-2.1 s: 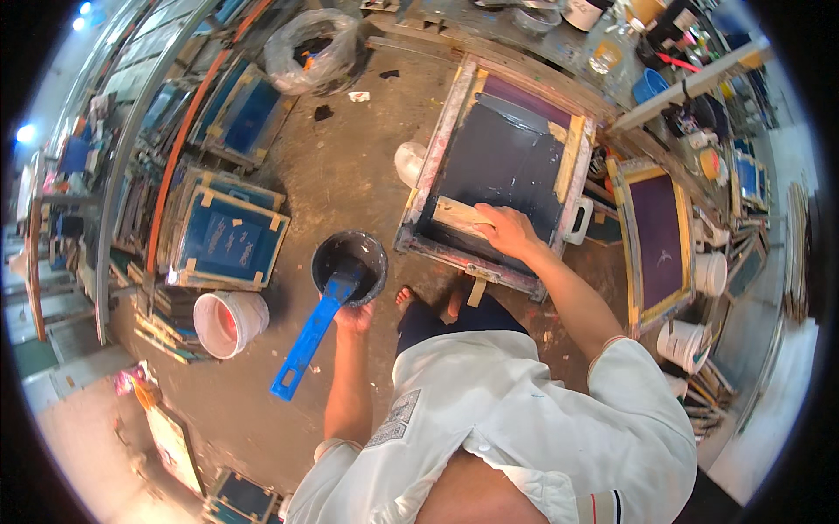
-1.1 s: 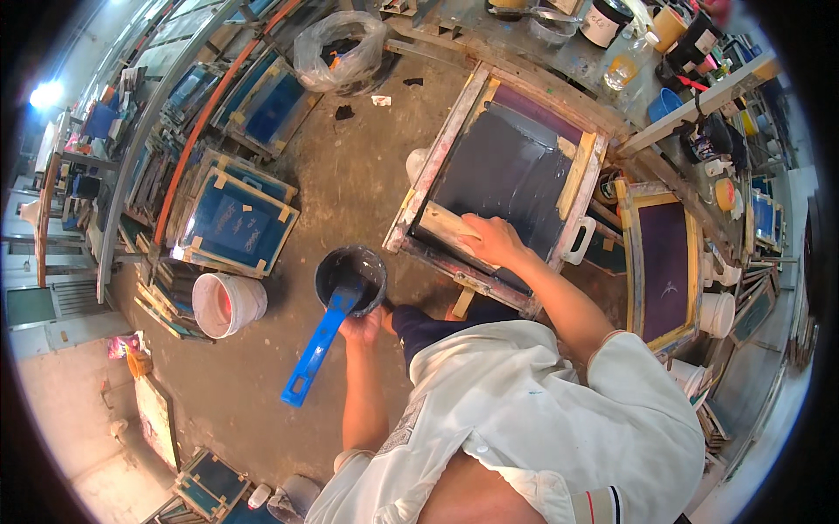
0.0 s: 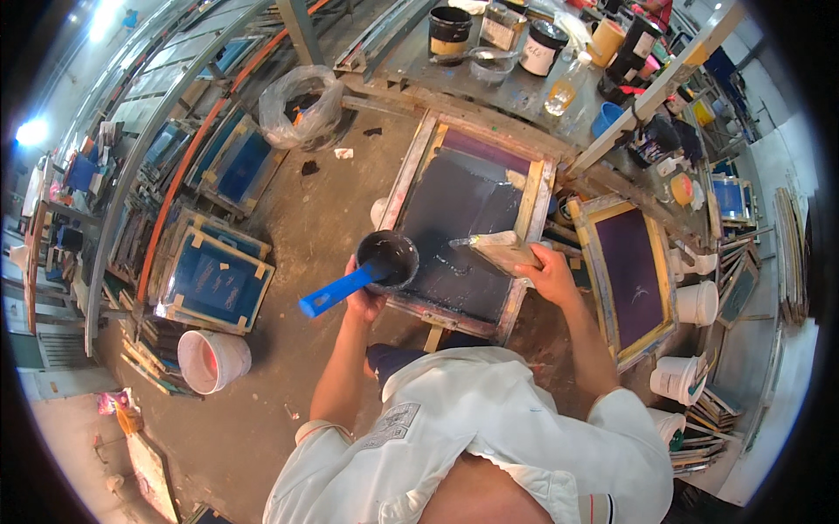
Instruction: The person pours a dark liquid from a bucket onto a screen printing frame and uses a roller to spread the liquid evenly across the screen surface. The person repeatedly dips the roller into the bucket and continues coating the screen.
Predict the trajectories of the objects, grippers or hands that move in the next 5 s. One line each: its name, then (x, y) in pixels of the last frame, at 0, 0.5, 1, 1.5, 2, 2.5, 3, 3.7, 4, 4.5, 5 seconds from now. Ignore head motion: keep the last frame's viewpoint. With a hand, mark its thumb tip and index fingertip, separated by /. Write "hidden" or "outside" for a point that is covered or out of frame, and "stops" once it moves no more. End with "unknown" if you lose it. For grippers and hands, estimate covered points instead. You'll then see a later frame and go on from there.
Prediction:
black ink tub with blue spatula: (387, 262) (447, 242) (409, 254) (424, 254) (419, 269) (345, 384) (397, 450) (427, 440) (423, 438) (436, 426) (437, 357)
wooden-handled squeegee: (501, 253) (522, 253) (507, 237) (529, 256) (477, 278) (433, 244) (414, 245) (420, 244) (414, 241) (447, 251) (486, 237)
left hand: (352, 258)/(375, 249) (410, 231)/(437, 232) (364, 245)/(396, 241) (388, 246)/(421, 235) (385, 261)/(418, 255) (314, 399)/(331, 371) (376, 461)/(379, 432) (407, 460)/(406, 432) (403, 456)/(404, 424) (416, 444)/(418, 412) (410, 376)/(414, 356)
right hand: (515, 268)/(516, 252) (525, 263)/(533, 244) (536, 239)/(529, 229) (512, 267)/(523, 249) (496, 281)/(498, 270) (451, 242)/(434, 243) (429, 239)/(412, 243) (430, 236)/(414, 243) (425, 236)/(409, 243) (461, 247)/(447, 256) (496, 223)/(481, 227)

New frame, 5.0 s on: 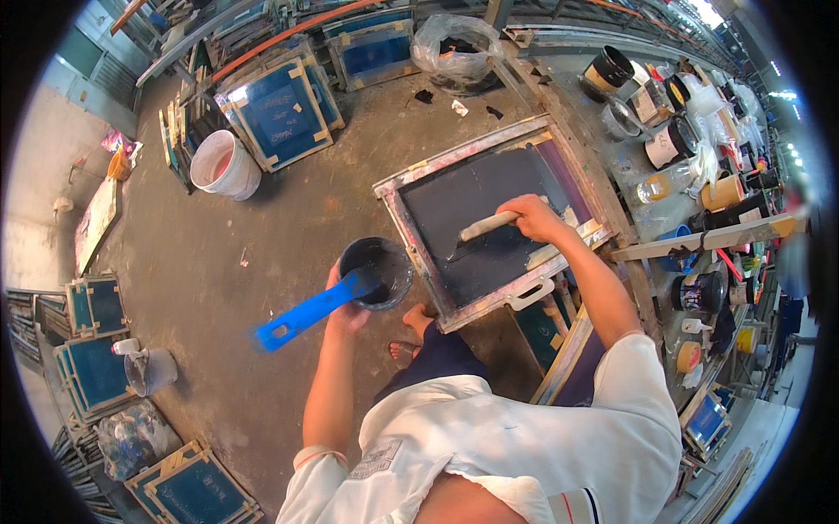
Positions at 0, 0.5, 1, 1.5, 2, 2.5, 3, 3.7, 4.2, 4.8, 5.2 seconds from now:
black ink tub with blue spatula: (375, 274) (450, 211) (472, 207) (357, 253) (326, 297) (365, 291) (429, 226) (464, 204) (418, 208) (388, 149) (376, 109)
wooden-handled squeegee: (497, 223) (538, 194) (522, 220) (484, 215) (465, 217) (504, 254) (540, 217) (525, 222) (502, 206) (517, 216) (481, 201)
left hand: (340, 268)/(358, 256) (417, 193)/(437, 196) (447, 192)/(471, 195) (318, 252)/(349, 235) (297, 302)/(328, 273) (333, 287)/(359, 270) (400, 209)/(423, 211) (436, 185)/(462, 192) (383, 189)/(405, 184) (377, 120)/(405, 143) (381, 83)/(401, 96)
right hand: (515, 219)/(500, 211) (542, 216)/(546, 199) (542, 235)/(540, 218) (500, 218)/(483, 211) (479, 226)/(462, 217) (522, 257)/(503, 259) (546, 235)/(550, 220) (522, 235)/(531, 216) (520, 219)/(515, 201) (504, 223)/(519, 226) (467, 200)/(488, 199)

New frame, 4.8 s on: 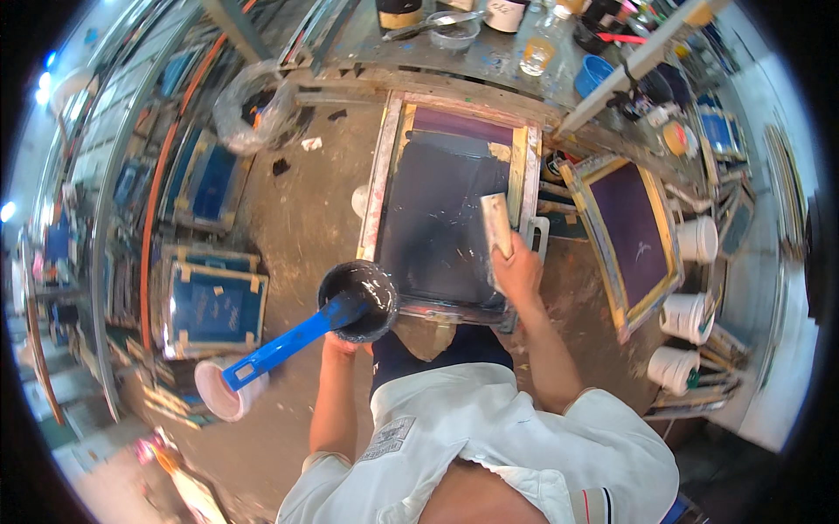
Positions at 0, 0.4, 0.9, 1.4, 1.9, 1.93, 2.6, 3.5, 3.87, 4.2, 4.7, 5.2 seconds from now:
black ink tub with blue spatula: (358, 301) (311, 288) (372, 230) (420, 222) (383, 207) (379, 206) (322, 225) (383, 215) (422, 221) (417, 217) (360, 202) (322, 212)
wooden-handled squeegee: (497, 228) (454, 237) (475, 254) (475, 252) (391, 245) (392, 242) (488, 197) (478, 234) (486, 254) (455, 269) (421, 232) (412, 215)
left hand: (323, 296)/(359, 277) (283, 261)/(310, 255) (342, 203)/(367, 210) (394, 195)/(425, 207) (355, 180)/(392, 194) (352, 179)/(389, 192) (292, 202)/(318, 204) (353, 187)/(379, 196) (397, 189)/(423, 204) (388, 187)/(422, 202) (324, 172)/(362, 183) (288, 193)/(318, 196)
right hand: (495, 247)/(505, 233) (443, 247)/(456, 230) (465, 276)/(482, 260) (455, 277)/(478, 265) (404, 273)/(413, 254) (406, 270)/(415, 251) (475, 217)/(490, 208) (470, 261)/(491, 246) (468, 283)/(495, 268) (444, 288)/(465, 272) (437, 258)/(445, 241) (408, 241)/(416, 228)

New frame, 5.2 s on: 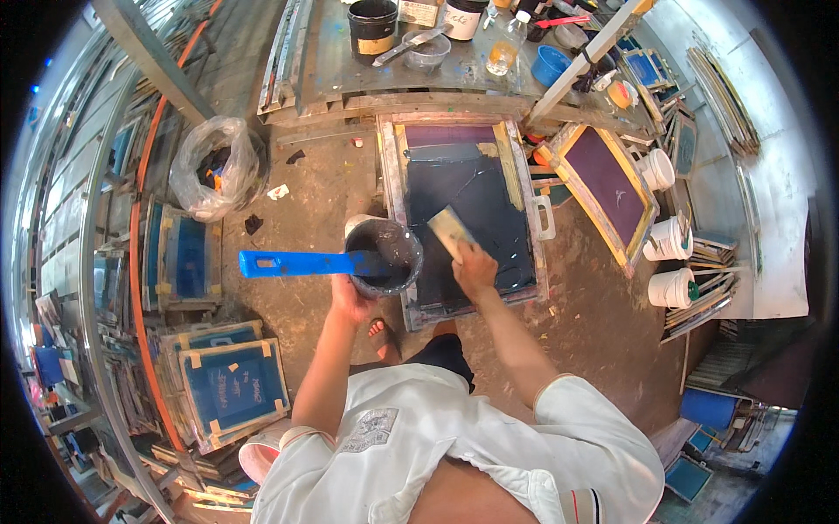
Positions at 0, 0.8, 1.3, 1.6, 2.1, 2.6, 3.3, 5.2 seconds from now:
black ink tub with blue spatula: (383, 257) (456, 241) (473, 231) (452, 235) (375, 255) (381, 268) (456, 242) (370, 293)
wooden-handled squeegee: (454, 234) (546, 233) (542, 261) (518, 249) (515, 224) (472, 237) (547, 225) (491, 175)
left hand: (342, 249)/(371, 243) (428, 220)/(453, 225) (443, 213)/(474, 217) (413, 212)/(444, 217) (338, 244)/(364, 236) (342, 257)/(369, 252) (427, 222)/(447, 227) (331, 283)/(358, 274)
right hand: (457, 258)/(462, 245) (544, 261)/(554, 244) (546, 271)/(552, 254) (535, 263)/(537, 246) (513, 244)/(521, 231) (468, 257)/(482, 246) (549, 252)/(559, 233) (493, 196)/(501, 186)

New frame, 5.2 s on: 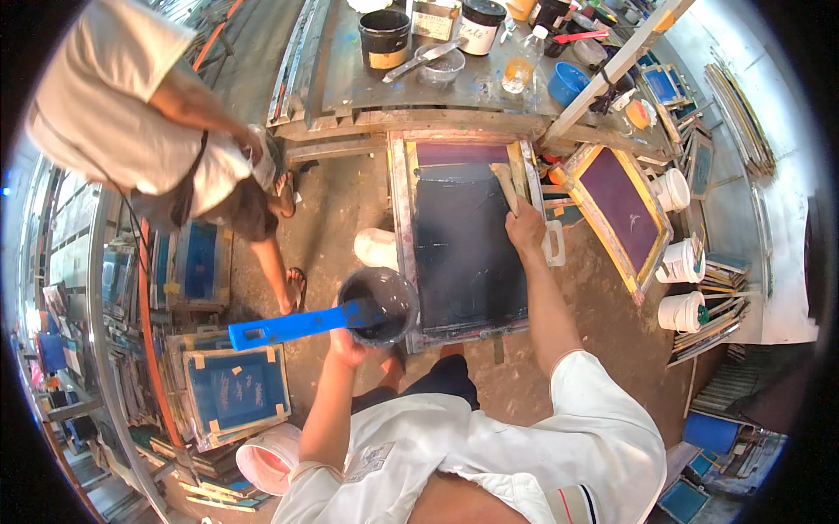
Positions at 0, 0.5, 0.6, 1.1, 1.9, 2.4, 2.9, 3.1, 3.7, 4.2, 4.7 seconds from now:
black ink tub with blue spatula: (376, 307) (394, 299) (403, 301) (464, 281) (496, 272) (440, 280) (450, 278) (459, 283) (395, 280) (349, 293) (336, 289)
wooden-handled squeegee: (506, 191) (472, 268) (490, 277) (579, 278) (564, 325) (530, 289) (558, 306) (544, 336) (518, 249) (530, 250) (484, 250)
left hand: (337, 294)/(366, 287) (358, 287)/(385, 282) (370, 284)/(397, 280) (433, 262)/(460, 261) (463, 252)/(496, 252) (393, 263)/(431, 260) (413, 262)/(452, 260) (425, 267)/(466, 269) (349, 266)/(385, 258) (316, 282)/(345, 272) (298, 278)/(329, 269)
right hand: (508, 214)/(516, 204) (490, 282)/(485, 264) (502, 290)/(501, 271) (576, 306)/(588, 286) (565, 342)/(579, 320) (550, 306)/(557, 294) (538, 324)/(548, 311) (528, 337)/(540, 318) (528, 268)/(533, 255) (526, 268)/(537, 262) (472, 263)/(486, 262)

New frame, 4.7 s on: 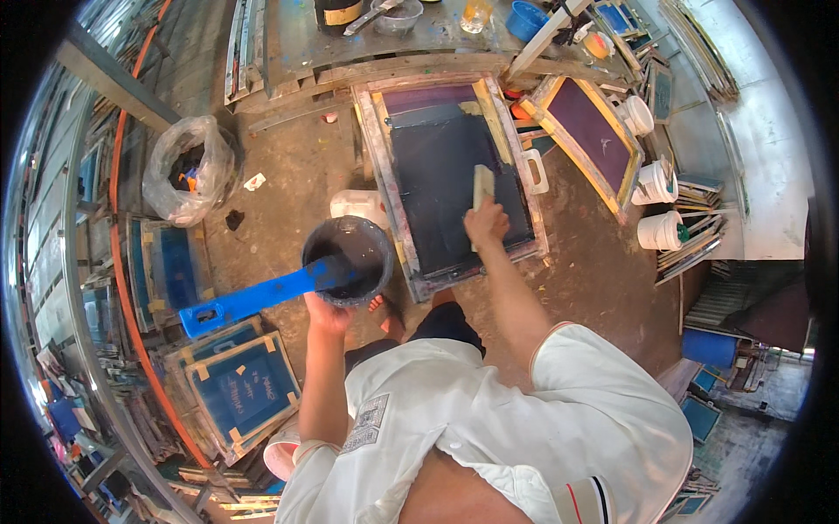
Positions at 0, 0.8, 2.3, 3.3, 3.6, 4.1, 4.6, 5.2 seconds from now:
black ink tub with blue spatula: (347, 261) (460, 219) (455, 240) (420, 315) (494, 361) (586, 379) (623, 338) (543, 280)
wooden-handled squeegee: (482, 194) (566, 192) (575, 226) (505, 255) (538, 224) (529, 223) (519, 219) (541, 189)
left hand: (305, 259)/(335, 241) (428, 202)/(452, 202) (410, 225)/(453, 217) (377, 318)/(403, 296) (479, 378)/(476, 339) (580, 392)/(568, 375) (621, 354)/(608, 340) (539, 307)/(529, 295)
right hand: (473, 209)/(486, 205) (575, 223)/(584, 199) (566, 246)/(571, 227) (527, 244)/(517, 241) (553, 208)/(545, 210) (534, 213)/(529, 227) (522, 207)/(517, 225) (552, 171)/(540, 170)

